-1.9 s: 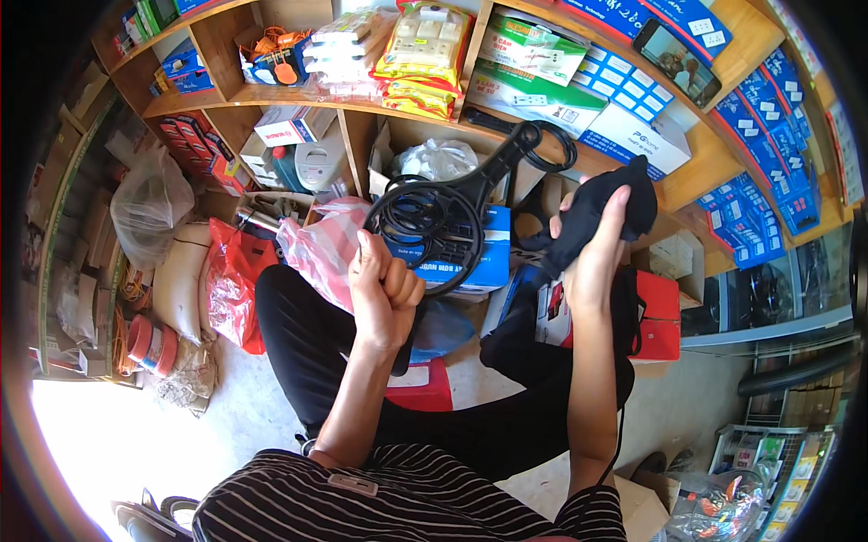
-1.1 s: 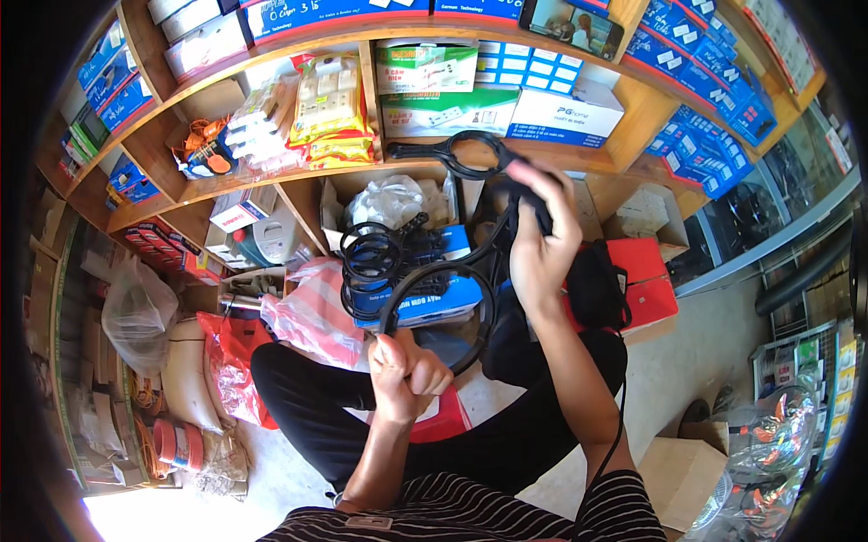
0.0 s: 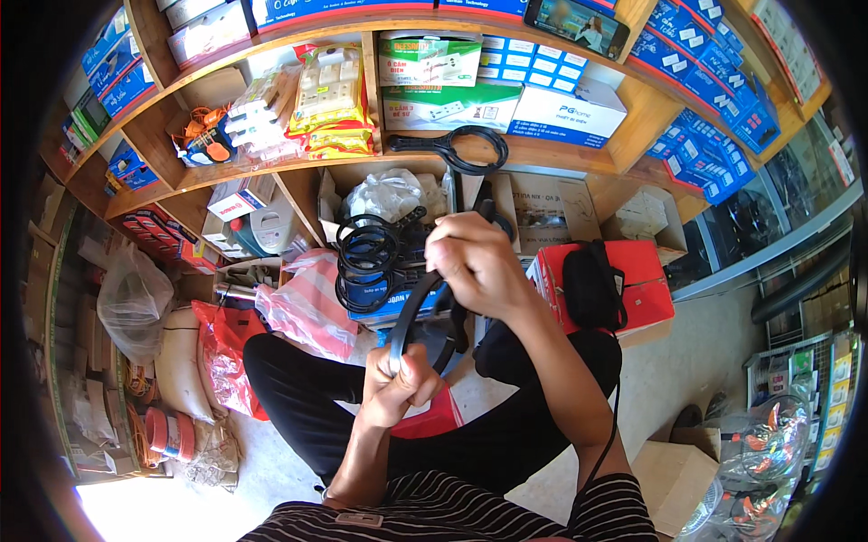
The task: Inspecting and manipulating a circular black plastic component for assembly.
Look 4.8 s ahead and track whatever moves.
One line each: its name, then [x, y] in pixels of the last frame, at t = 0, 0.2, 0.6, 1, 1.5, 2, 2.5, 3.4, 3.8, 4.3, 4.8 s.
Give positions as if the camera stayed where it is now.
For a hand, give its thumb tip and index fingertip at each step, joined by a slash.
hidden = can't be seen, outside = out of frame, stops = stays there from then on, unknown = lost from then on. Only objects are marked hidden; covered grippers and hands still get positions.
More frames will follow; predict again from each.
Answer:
black plastic ring wrench: [441, 298] [452, 309] [437, 253] [348, 285] [413, 259] [434, 249] [414, 263] [436, 261] [464, 283] [459, 317] [450, 266]
black cloth: [461, 291] [498, 290] [500, 265] [409, 283] [436, 283] [446, 277] [432, 339] [474, 241] [509, 255] [508, 296] [515, 276]
left hand: [404, 359]/[407, 389] [424, 380]/[405, 399] [361, 285]/[356, 283] [312, 300]/[346, 236] [384, 279]/[430, 261] [398, 288]/[437, 313] [418, 300]/[421, 305] [421, 289]/[442, 289] [446, 306]/[456, 337] [451, 339]/[442, 339] [353, 312]/[366, 273]
right hand: [431, 245]/[439, 262] [471, 221]/[483, 246] [503, 202]/[522, 235] [386, 291]/[406, 292] [438, 220]/[458, 200] [420, 280]/[435, 277] [387, 311]/[400, 309] [470, 200]/[480, 201] [487, 217]/[507, 192] [473, 255]/[480, 234] [501, 225]/[511, 206]

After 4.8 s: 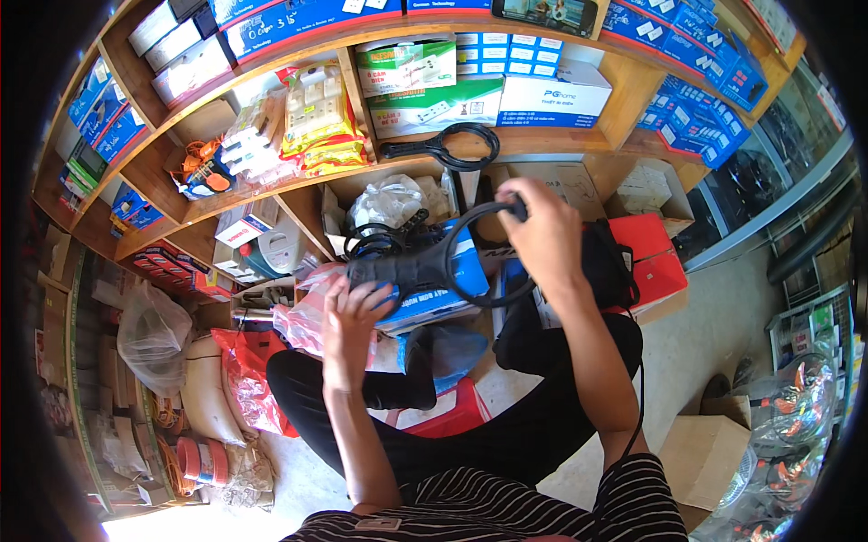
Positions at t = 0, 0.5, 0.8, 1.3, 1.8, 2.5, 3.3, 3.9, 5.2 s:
black plastic ring wrench: [454, 262] [384, 297] [399, 292] [392, 272] [375, 282] [501, 325] [415, 312] [439, 323] [393, 297]
black cloth: [519, 264] [460, 336] [449, 348] [436, 313] [438, 310] [504, 232] [431, 284] [418, 243] [399, 328]
left hand: [364, 317]/[375, 279] [381, 293]/[395, 322] [411, 299]/[409, 325] [365, 275]/[406, 261] [367, 308]/[376, 251] [481, 367]/[524, 328] [394, 342]/[437, 289] [410, 339]/[460, 300] [364, 298]/[415, 282]
right hand: [500, 216]/[507, 196] [403, 302]/[422, 285] [408, 281]/[412, 301] [406, 312]/[412, 298] [414, 308]/[420, 286] [481, 219]/[487, 187] [416, 296]/[408, 248] [415, 275]/[407, 246] [387, 342]/[384, 327]

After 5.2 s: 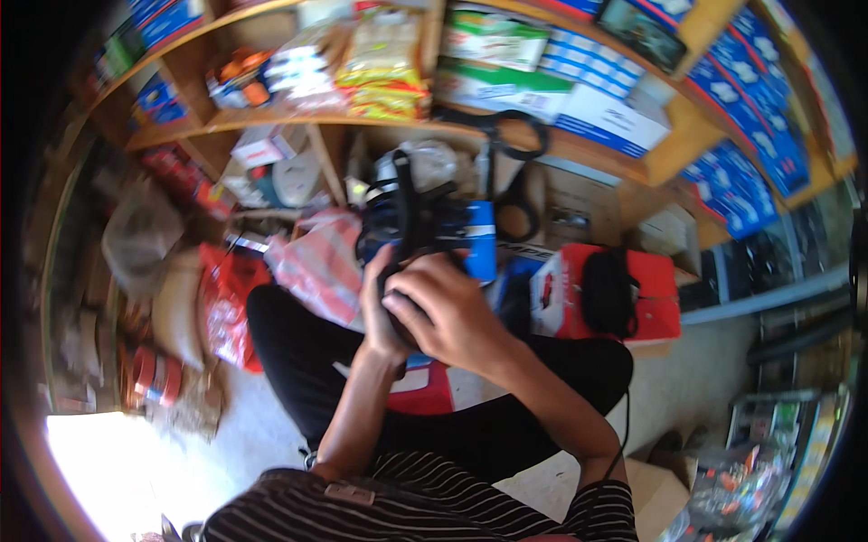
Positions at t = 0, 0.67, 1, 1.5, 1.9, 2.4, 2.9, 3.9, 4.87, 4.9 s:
black plastic ring wrench: [414, 257] [395, 255] [389, 250] [398, 252] [480, 302] [494, 316] [494, 301] [515, 282] [488, 271] [482, 269]
black cloth: [414, 291] [413, 321] [427, 315] [451, 285] [480, 240] [562, 228] [546, 225] [591, 215] [527, 194] [519, 194]
left hand: [381, 250]/[438, 248] [351, 248]/[416, 224] [347, 240]/[415, 224] [353, 239]/[425, 222] [443, 274]/[507, 289] [471, 310]/[516, 305] [463, 285]/[473, 318] [411, 285]/[499, 274] [407, 289]/[486, 273] [400, 287]/[479, 270]
right hand: [396, 303]/[398, 286] [428, 351]/[411, 337] [444, 337]/[431, 323] [456, 289]/[460, 273] [485, 236]/[497, 224] [564, 207]/[568, 205] [535, 212]/[549, 197] [558, 206]/[590, 179] [521, 218]/[530, 195] [509, 224]/[515, 200]

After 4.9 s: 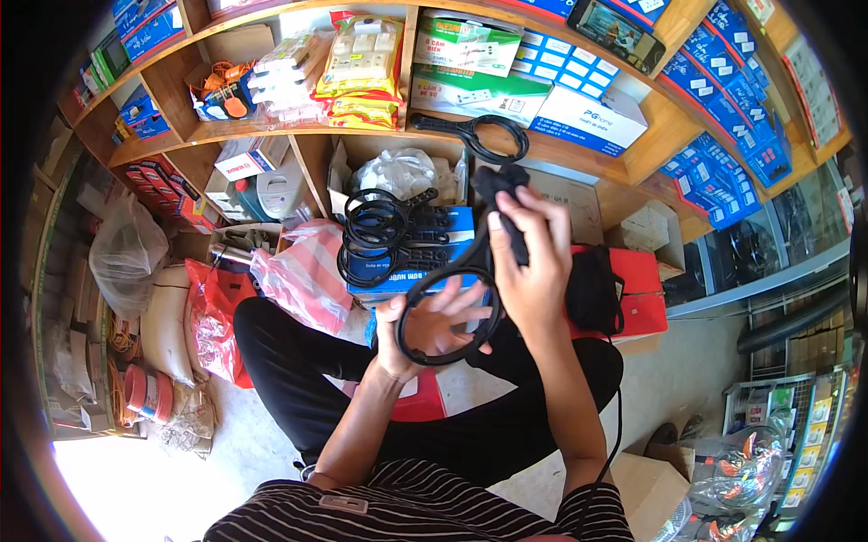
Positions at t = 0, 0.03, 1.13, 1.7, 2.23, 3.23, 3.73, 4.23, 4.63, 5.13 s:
black plastic ring wrench: [468, 278] [462, 275] [430, 257] [387, 248] [379, 237] [415, 267] [527, 240] [490, 130] [476, 133] [455, 126]
black cloth: [503, 201] [495, 201] [449, 252] [380, 321] [425, 299] [460, 304] [538, 287] [592, 243] [561, 247] [535, 252]
left hand: [390, 299]/[466, 279] [383, 297]/[459, 277] [385, 300]/[433, 244] [333, 276]/[375, 234] [322, 264]/[368, 230] [357, 268]/[387, 238] [434, 244]/[436, 186] [454, 139]/[465, 117] [440, 136]/[456, 113] [418, 121]/[438, 109]
right hand: [498, 224]/[506, 202] [487, 231]/[492, 207] [443, 258]/[450, 233] [395, 342]/[374, 324] [451, 311]/[432, 302] [451, 315]/[459, 285] [540, 236]/[534, 248] [601, 213]/[612, 204] [567, 222]/[573, 209] [533, 235]/[546, 202]

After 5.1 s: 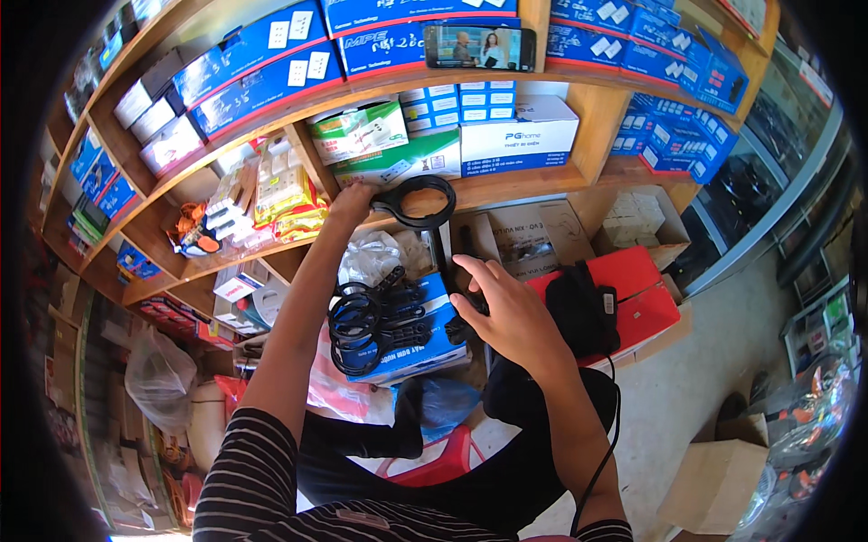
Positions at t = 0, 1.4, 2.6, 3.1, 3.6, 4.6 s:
black cloth: [468, 314] [640, 307] [411, 388] [421, 370] [414, 355] [437, 373]
black plastic ring wrench: hidden [470, 268] [395, 373] [369, 346] [374, 341] [388, 339]
left hand: [367, 207]/[382, 189] [475, 304]/[469, 299] [376, 375]/[388, 391] [305, 356]/[340, 362] [309, 356]/[345, 356] [343, 343]/[359, 323]
right hand: [459, 299]/[465, 261] [706, 302]/[681, 257] [418, 369]/[416, 344] [423, 365]/[433, 342] [423, 358]/[432, 326] [436, 349]/[439, 335]

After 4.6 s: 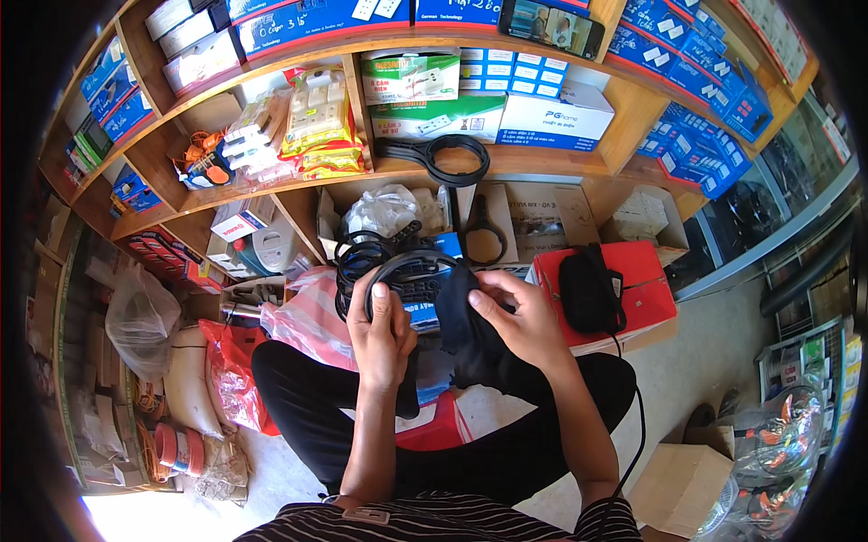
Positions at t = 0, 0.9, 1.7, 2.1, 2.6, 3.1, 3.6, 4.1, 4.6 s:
black cloth: [468, 325] [453, 325] [458, 322] [464, 328] [462, 322] [457, 322] [458, 324] [462, 321] [473, 294]
black plastic ring wrench: [414, 287] [412, 291] [418, 289] [422, 291] [416, 286] [418, 289] [416, 287] [425, 288] [440, 291]
left hand: [376, 283]/[392, 265] [367, 282]/[378, 273] [374, 281]/[389, 277] [384, 285]/[394, 282] [367, 288]/[380, 281] [373, 289]/[382, 281] [370, 289]/[380, 283] [378, 292]/[393, 282] [389, 314]/[443, 315]
right hand: [472, 299]/[472, 286] [467, 327]/[467, 293] [467, 322]/[470, 285] [470, 324]/[474, 284] [471, 319]/[471, 280] [467, 322]/[468, 272] [468, 314]/[474, 282] [473, 313]/[478, 283] [484, 299]/[488, 270]

